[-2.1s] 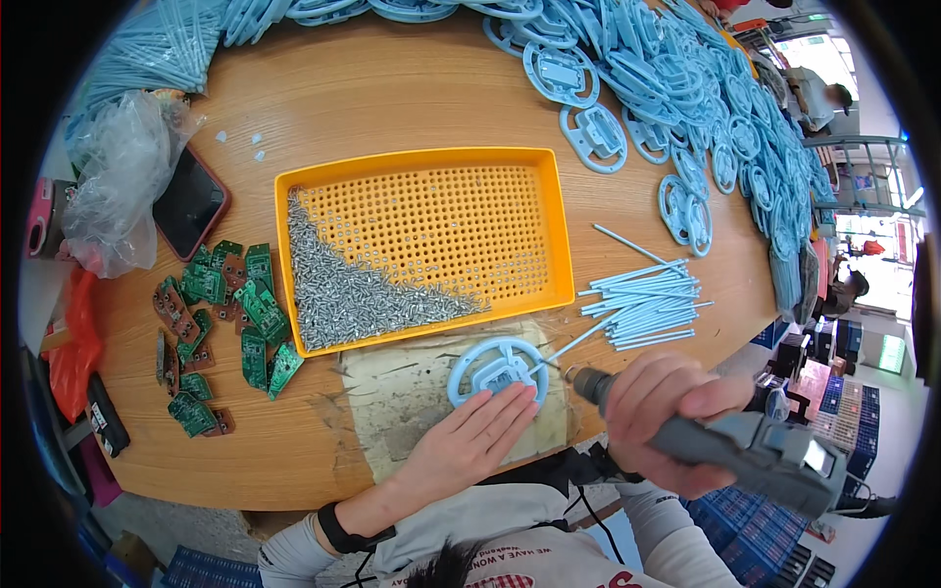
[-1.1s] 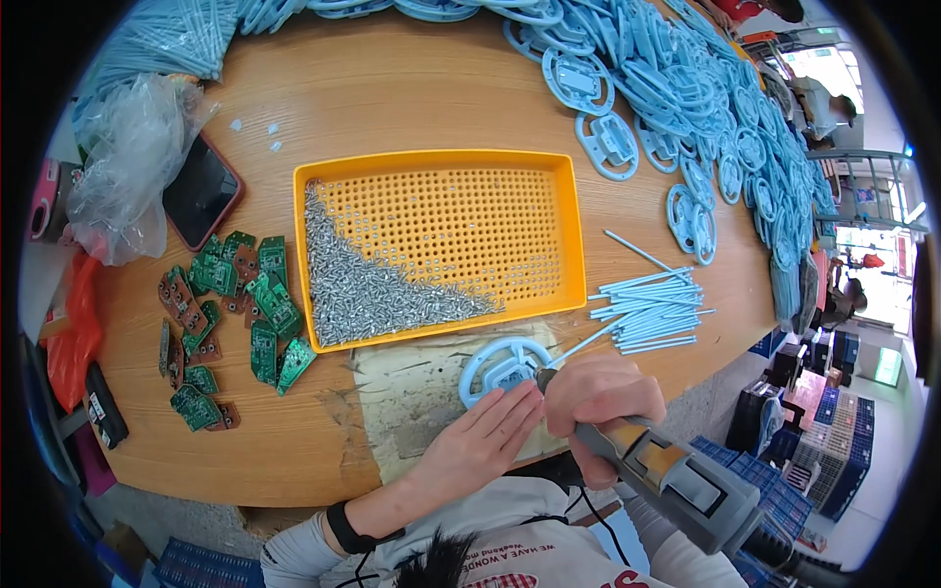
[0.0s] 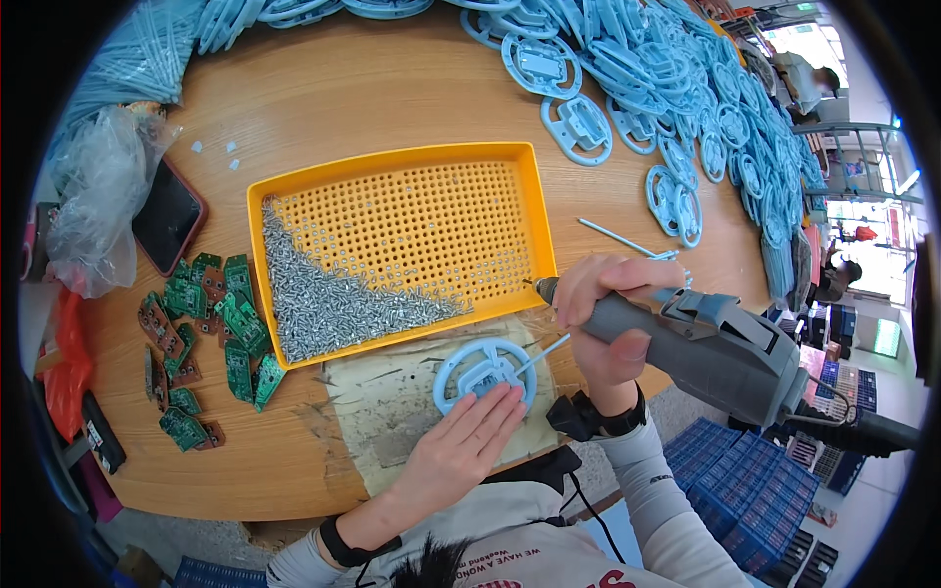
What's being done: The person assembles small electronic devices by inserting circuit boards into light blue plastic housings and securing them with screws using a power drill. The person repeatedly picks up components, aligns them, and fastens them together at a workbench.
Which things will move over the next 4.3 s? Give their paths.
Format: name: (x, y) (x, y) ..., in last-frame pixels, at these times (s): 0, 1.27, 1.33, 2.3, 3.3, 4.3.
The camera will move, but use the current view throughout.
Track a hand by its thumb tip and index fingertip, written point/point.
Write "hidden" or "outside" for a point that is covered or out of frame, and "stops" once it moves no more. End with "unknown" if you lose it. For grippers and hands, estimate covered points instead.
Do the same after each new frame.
grey electric screwdriver: (684, 345) (651, 502) (653, 510) (715, 387) (674, 483) (573, 485)
left hand: (489, 440)/(518, 405) (487, 438)/(513, 400) (488, 438)/(512, 400) (492, 435)/(515, 404) (495, 440)/(519, 400) (498, 451)/(506, 425)
right hand: (623, 351)/(616, 267) (595, 539)/(600, 460) (584, 539)/(594, 465) (709, 412)/(662, 299) (660, 543)/(640, 437) (502, 526)/(481, 425)

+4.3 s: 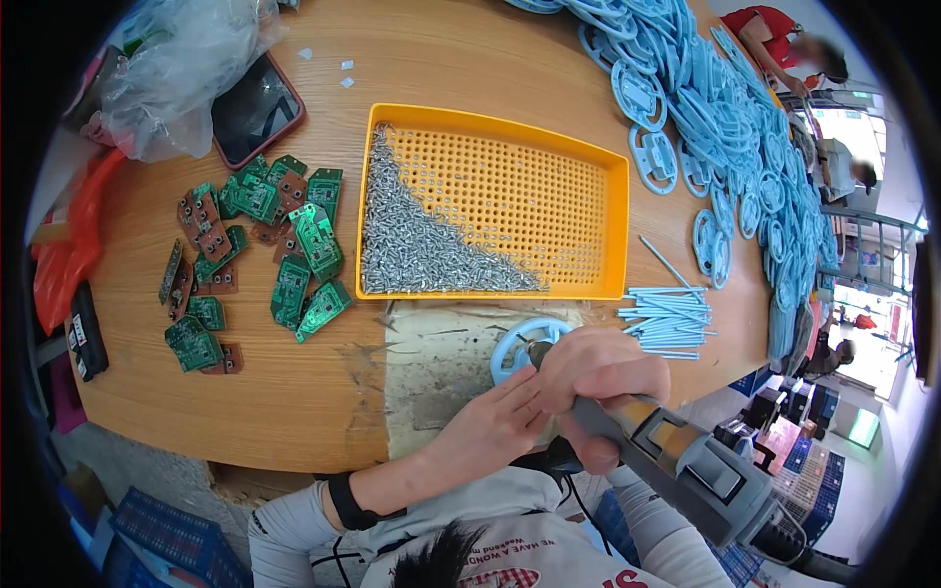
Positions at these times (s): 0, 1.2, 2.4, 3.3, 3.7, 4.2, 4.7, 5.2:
grey electric screwdriver: (662, 445) (725, 334) (622, 531) (755, 370) (732, 325) (724, 347) (746, 372) (681, 509)
left hand: (527, 435)/(539, 411) (528, 423)/(558, 388) (561, 440)/(574, 393) (531, 426)/(553, 385) (534, 425)/(554, 387) (532, 424)/(555, 386) stops
right hand: (581, 489)/(586, 383) (696, 334)/(671, 262) (565, 548)/(575, 476) (736, 398)/(718, 307) (714, 329)/(682, 260) (684, 345)/(676, 264) (727, 391)/(714, 295) (647, 542)/(640, 472)

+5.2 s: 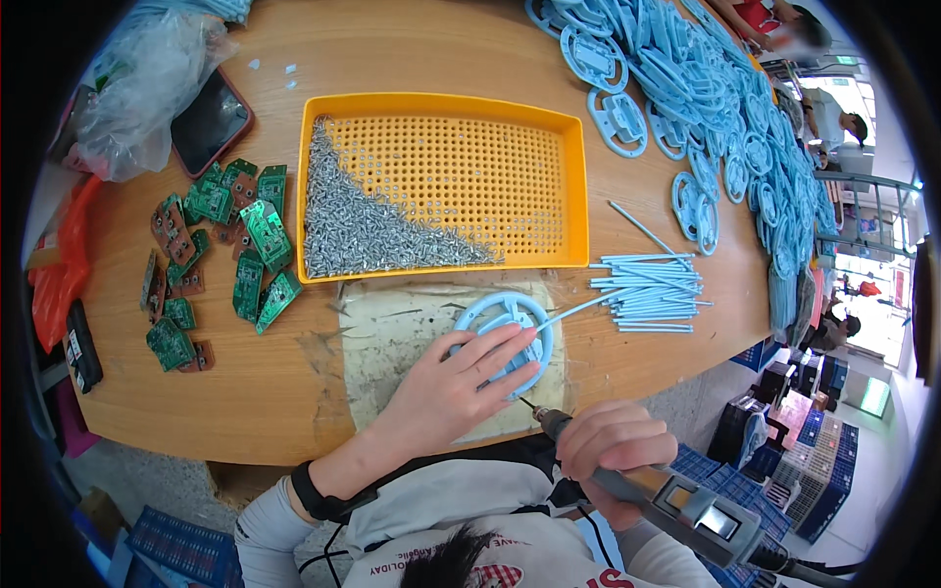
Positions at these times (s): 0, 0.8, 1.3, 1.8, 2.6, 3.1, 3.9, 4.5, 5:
grey electric screwdriver: (662, 497) (609, 511) (612, 513) (755, 319) (718, 271) (721, 407) (597, 483) (643, 463) (702, 369)
light blue wheel-shaped housing with antenna: (503, 338) (506, 339) (507, 340) (496, 349) (490, 356) (456, 365) (453, 366) (452, 362) (279, 536)
left hand: (502, 403)/(532, 369) (502, 398)/(528, 368) (508, 406)/(538, 369) (493, 408)/(528, 371) (490, 411)/(517, 371) (502, 413)/(516, 355) (498, 406)/(510, 360) (500, 402)/(510, 358) (311, 548)/(298, 502)
right hand: (624, 534)/(610, 455) (561, 543)/(571, 465) (569, 536)/(565, 465) (721, 376)/(702, 270) (640, 279)/(616, 209) (698, 496)/(673, 388) (556, 520)/(552, 428) (570, 479)/(556, 415) (583, 379)/(606, 280)

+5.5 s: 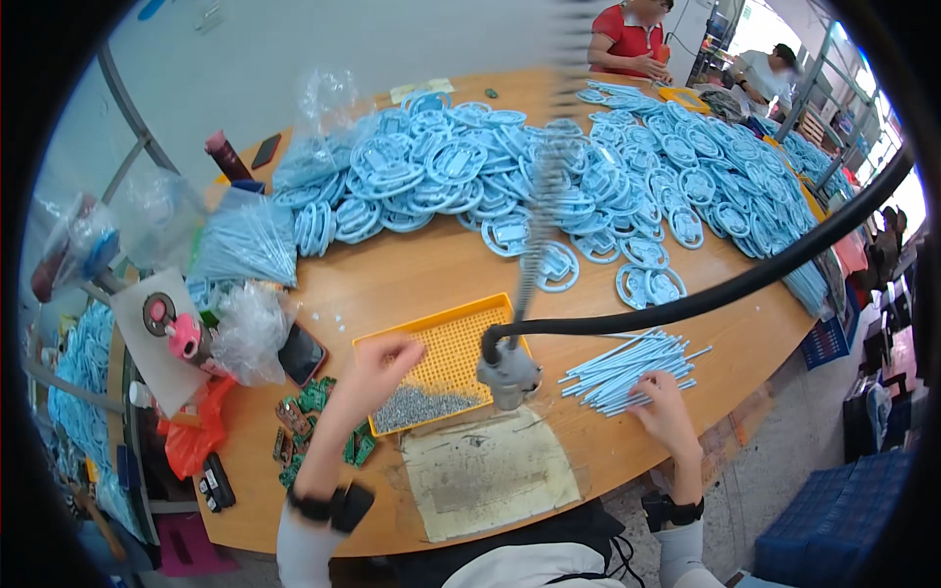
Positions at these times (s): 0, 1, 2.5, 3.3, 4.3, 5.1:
light blue wheel-shaped housing: (510, 232) (412, 477) (462, 495) (464, 491) (458, 489) (469, 473)
brown and green circuit board: (358, 446) (358, 446) (358, 446) (345, 484) (454, 490) (466, 474)
left hand: (419, 349)/(420, 348) (381, 479)/(372, 444) (364, 464)/(354, 458) (349, 490)/(343, 484) (452, 506)/(459, 492) (484, 498)/(474, 475)
right hand: (630, 409)/(635, 397) (610, 420)/(607, 412) (522, 483)/(490, 485) (523, 478)/(490, 479) (520, 478)/(489, 481) (532, 460)/(499, 464)

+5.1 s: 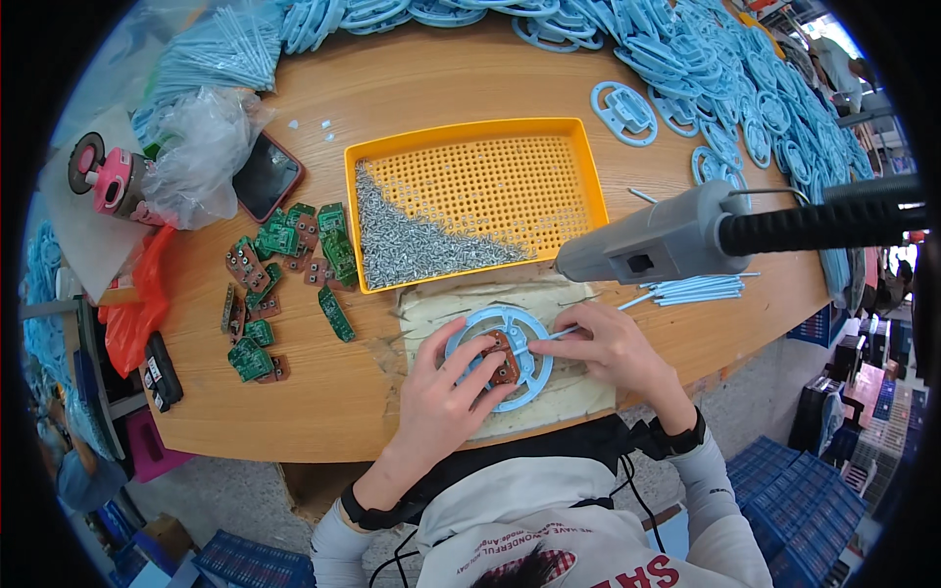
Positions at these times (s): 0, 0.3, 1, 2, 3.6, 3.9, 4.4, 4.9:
grey electric screwdriver: (651, 243) (651, 243) (720, 272) (710, 260) (653, 425) (720, 260) (692, 250) (697, 403)
left hand: (506, 390)/(501, 358) (504, 386)/(497, 360) (509, 393)/(504, 364) (509, 392)/(502, 365) (513, 389)/(507, 361) (513, 396)/(507, 367) (510, 398)/(505, 365) (518, 375)/(497, 317)
right hand: (572, 346)/(534, 346) (603, 343)/(577, 323) (737, 298)/(685, 221) (696, 306)/(652, 204) (644, 521)/(573, 399) (736, 309)/(676, 204) (660, 271)/(634, 203) (730, 505)/(660, 385)

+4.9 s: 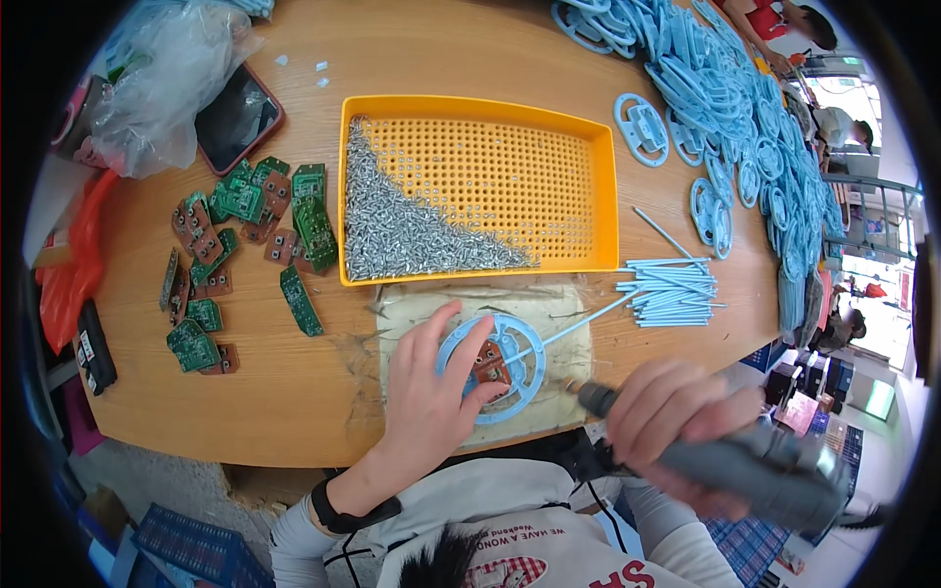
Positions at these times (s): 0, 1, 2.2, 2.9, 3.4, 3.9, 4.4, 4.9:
grey electric screwdriver: (720, 453) (586, 528) (728, 309) (735, 324) (655, 510) (624, 515) (609, 519) (756, 354)
right hand: (736, 536)/(690, 435) (529, 515)/(541, 499) (723, 340)/(678, 245) (725, 361)/(685, 253) (631, 567)/(602, 479) (587, 569)/(574, 479) (574, 566)/(563, 480) (769, 417)/(733, 290)

